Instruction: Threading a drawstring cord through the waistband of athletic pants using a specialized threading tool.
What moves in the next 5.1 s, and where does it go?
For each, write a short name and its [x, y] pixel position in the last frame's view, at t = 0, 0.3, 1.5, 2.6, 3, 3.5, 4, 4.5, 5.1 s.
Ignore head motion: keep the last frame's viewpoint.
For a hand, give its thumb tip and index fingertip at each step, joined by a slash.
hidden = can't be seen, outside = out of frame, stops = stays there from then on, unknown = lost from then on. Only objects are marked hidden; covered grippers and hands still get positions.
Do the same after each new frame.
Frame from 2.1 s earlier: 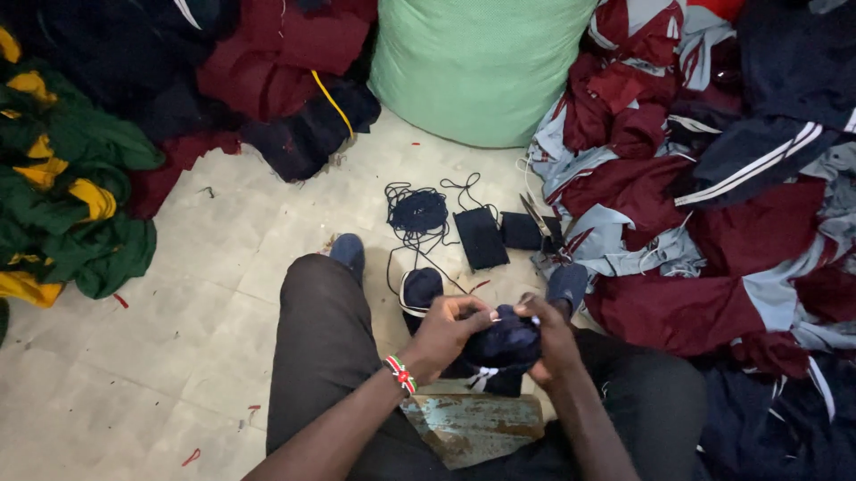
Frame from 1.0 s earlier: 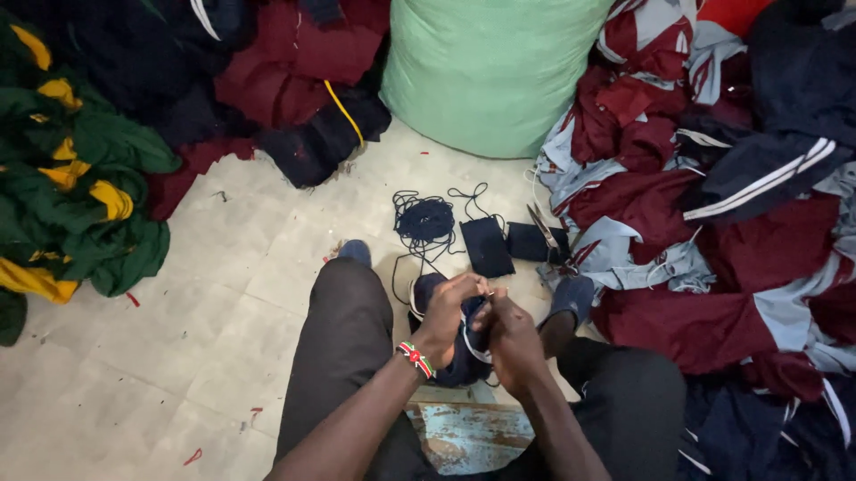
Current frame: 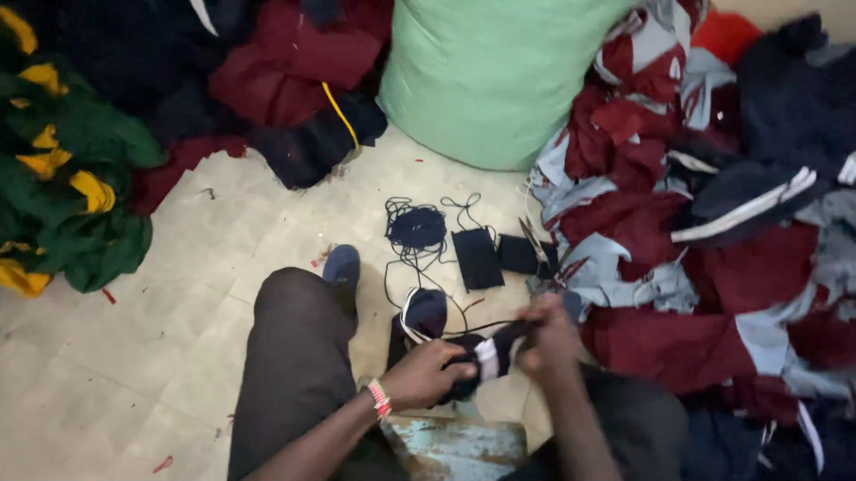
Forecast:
navy track pants with white stripes: [457, 354] [467, 348] [414, 337] [450, 338] [464, 351] [443, 349] [389, 312] [475, 328] [485, 330]
thin metal threading tool: hidden hidden [463, 281] [563, 300] [568, 312] hidden hidden hidden hidden
left hand: [474, 365]/[461, 376] [446, 324]/[430, 342] [460, 305]/[458, 295] [486, 352]/[483, 345] [497, 354]/[453, 371] [438, 330]/[441, 344] [367, 252]/[366, 273] [455, 304]/[466, 272] [462, 307]/[463, 293]
right hand: [533, 309]/[543, 309] [547, 340]/[546, 323] [451, 322]/[449, 320] [544, 308]/[551, 303] [579, 300]/[572, 298] [584, 306]/[577, 297] [672, 316]/[665, 314] [505, 314]/[532, 314] [537, 299]/[549, 299]

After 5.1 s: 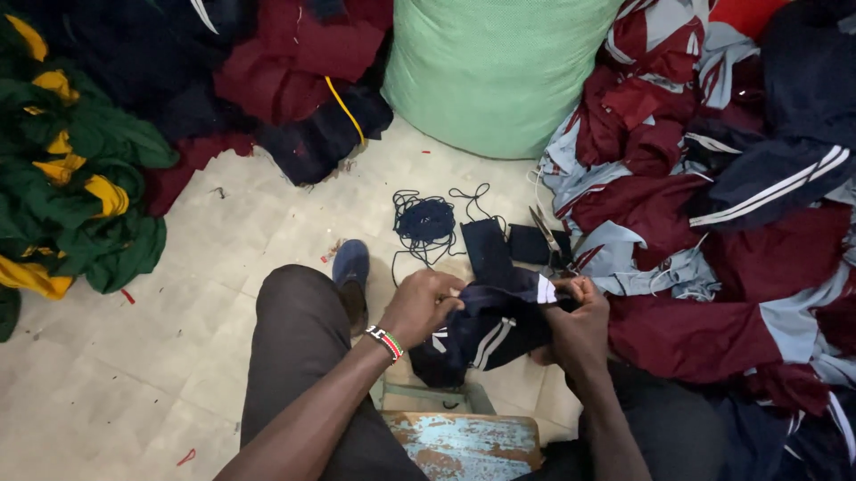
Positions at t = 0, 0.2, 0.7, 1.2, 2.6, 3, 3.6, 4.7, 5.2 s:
navy track pants with white stripes: [487, 327] [477, 322] [452, 326] [459, 315] [480, 296] [480, 287] [481, 274] stops
metal scissors: [551, 240] [551, 240] [551, 240] [551, 240] [551, 240] [551, 240] [550, 249] [520, 294] [471, 297]
navy drawstring cord: [425, 222] [425, 222] [426, 219] [426, 219] [426, 219] [426, 219] [426, 219] [429, 212] [438, 210]
left hand: [463, 304]/[465, 290] [448, 273]/[452, 271] [434, 276]/[424, 283] [464, 309]/[450, 311] [464, 245]/[466, 261] [465, 230]/[470, 247] [468, 225]/[483, 238] [460, 259]/[471, 269] [437, 282]/[444, 289]
right hand: [540, 295]/[552, 295] [540, 292]/[560, 295] [530, 302]/[538, 293] [496, 297]/[511, 294] [529, 293]/[537, 299] [537, 270]/[533, 268] [547, 272]/[562, 268] [559, 318]/[528, 322] [479, 293]/[480, 310]

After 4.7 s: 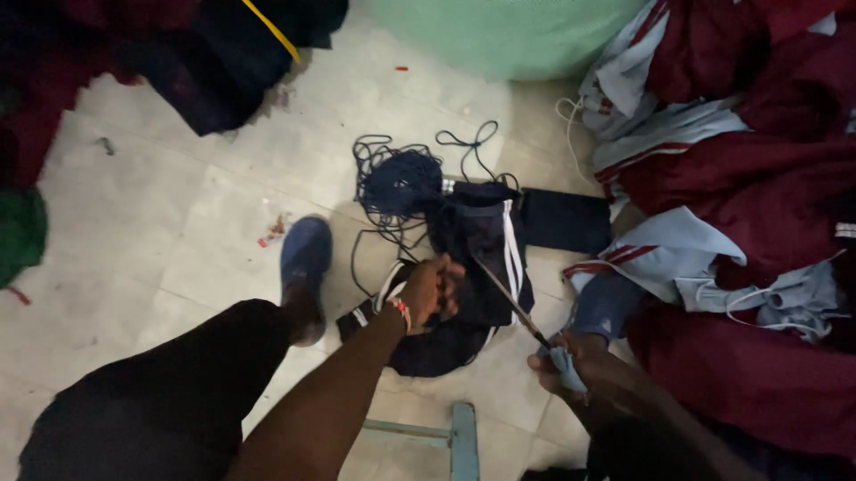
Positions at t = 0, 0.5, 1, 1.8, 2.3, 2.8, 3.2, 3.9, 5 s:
navy track pants with white stripes: [468, 274] [468, 274] [468, 274] [464, 280] [616, 262] hidden hidden hidden hidden
metal scissors: [528, 325] [453, 348] [469, 333] [593, 221] stops
navy drawstring cord: [400, 187] [409, 193] [407, 193] [399, 179] [403, 189] [392, 287] [379, 349] [341, 361] [316, 421]
left hand: [445, 260]/[460, 274] [406, 310]/[416, 320] [399, 314]/[410, 335] [405, 347]/[409, 362] [393, 333]/[388, 331] [510, 450]/[517, 455] outside outside outside
right hand: [582, 367]/[535, 368] [463, 344]/[464, 366] [481, 296]/[484, 314] [489, 244]/[491, 210] [819, 164]/[817, 189] outside/[781, 374] outside/[468, 449] [533, 480]/outside outside

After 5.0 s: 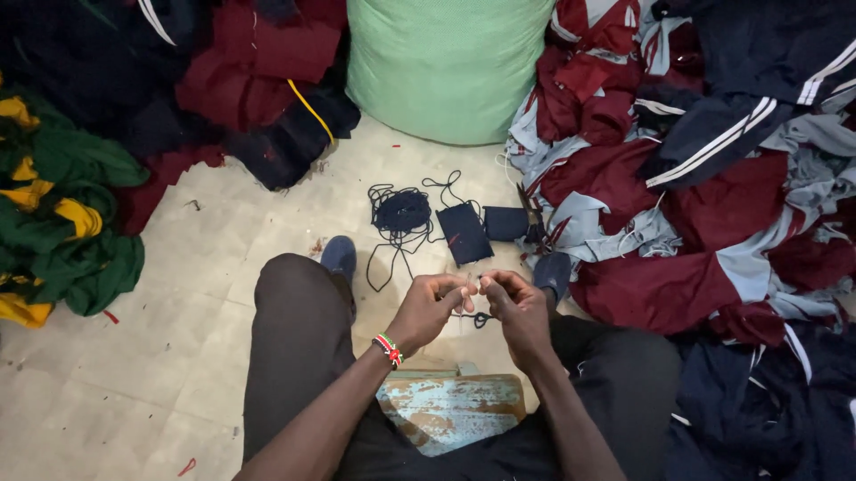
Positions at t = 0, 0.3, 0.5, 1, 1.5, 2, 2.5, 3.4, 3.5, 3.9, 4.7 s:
left hand: [468, 288]/[479, 288] [473, 290]/[484, 293] [472, 291]/[483, 292] [469, 296]/[481, 303] [471, 296]/[486, 302] [468, 294]/[484, 294] [470, 299]/[486, 304] [467, 291]/[460, 276] [467, 290]/[459, 276] [466, 293]/[460, 278] [465, 305]/[460, 288]
right hand: [484, 281]/[481, 278] [480, 279]/[476, 282] [479, 280]/[474, 282] [476, 285]/[474, 284] [480, 286]/[479, 283] [478, 287]/[477, 277] [482, 289]/[504, 283] [478, 286]/[485, 280] [480, 285]/[483, 275] [479, 286]/[485, 273] [474, 294]/[474, 303]

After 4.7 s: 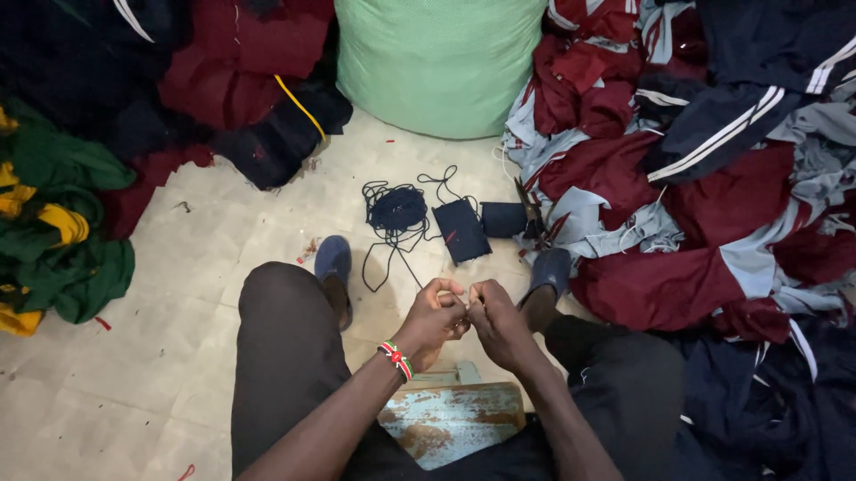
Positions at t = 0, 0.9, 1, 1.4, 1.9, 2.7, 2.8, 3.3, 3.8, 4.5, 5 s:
thin metal threading tool: [459, 299] [455, 312] [450, 312] [453, 307] [442, 292] [438, 287] [437, 287] [417, 270] [471, 292] hidden hidden
navy drawstring cord: [396, 211] [397, 209] [399, 211] [404, 212] [403, 212] [402, 209] [402, 211] [404, 211] [403, 211] [441, 217] [429, 212]
left hand: [465, 310]/[460, 292] [463, 317]/[477, 308] [459, 315]/[471, 308] [463, 307]/[470, 301] [457, 277]/[464, 271] [448, 278]/[453, 271] [446, 276]/[451, 270] [422, 262]/[426, 255] [460, 297]/[469, 290] [467, 287]/[469, 271] [431, 283]/[428, 288]
right hand: [475, 298]/[475, 308] [501, 284]/[493, 286] [516, 279]/[510, 280] [561, 264]/[557, 260] [476, 297]/[487, 264] [488, 284]/[480, 265] [488, 285]/[483, 266] [518, 278]/[518, 263] [481, 293]/[481, 277] [541, 301]/[533, 302] outside

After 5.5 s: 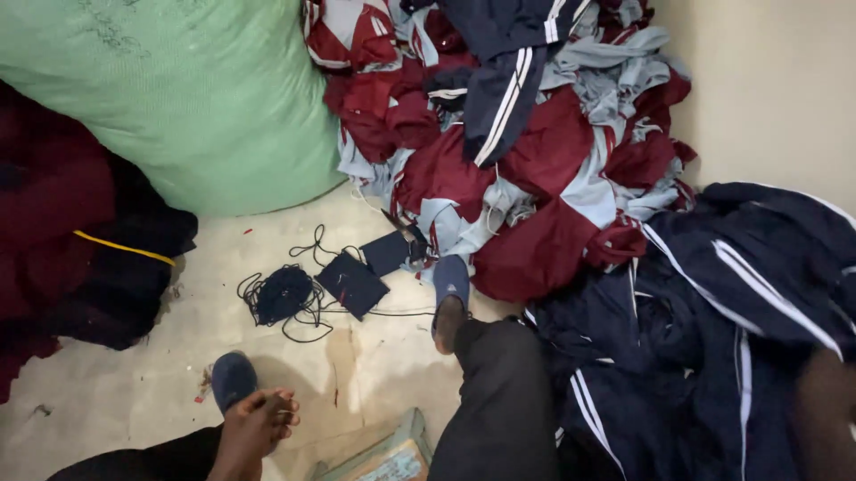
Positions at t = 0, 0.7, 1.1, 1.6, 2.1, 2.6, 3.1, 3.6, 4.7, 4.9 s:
navy track pants with white stripes: [782, 307] [307, 282] [149, 365] outside outside outside outside outside hidden hidden
thin metal threading tool: hidden [404, 155] [300, 173] [268, 244] [244, 300] [238, 279] [217, 315] [240, 287] outside [168, 460]
navy drawstring cord: [282, 294] [228, 331] [123, 351] [118, 352] [114, 353] [71, 347] [64, 355] [68, 360] outside outside
left hand: [285, 387]/[291, 395] [283, 337]/[224, 265] [233, 359]/[233, 348] [40, 355]/[78, 363] [167, 476]/[111, 383] [65, 475]/[77, 403] [43, 449]/outside [33, 459]/[17, 473] outside/[73, 465] outside/[89, 462]
right hand: [820, 358]/[819, 363] [380, 204]/[415, 211] [293, 226]/[337, 235] [277, 402]/[282, 344] [278, 349]/[278, 334] [284, 326]/[283, 308] [240, 358]/[248, 346] [262, 367]/[263, 328] [168, 392]/[221, 459] [191, 414]/[238, 454]

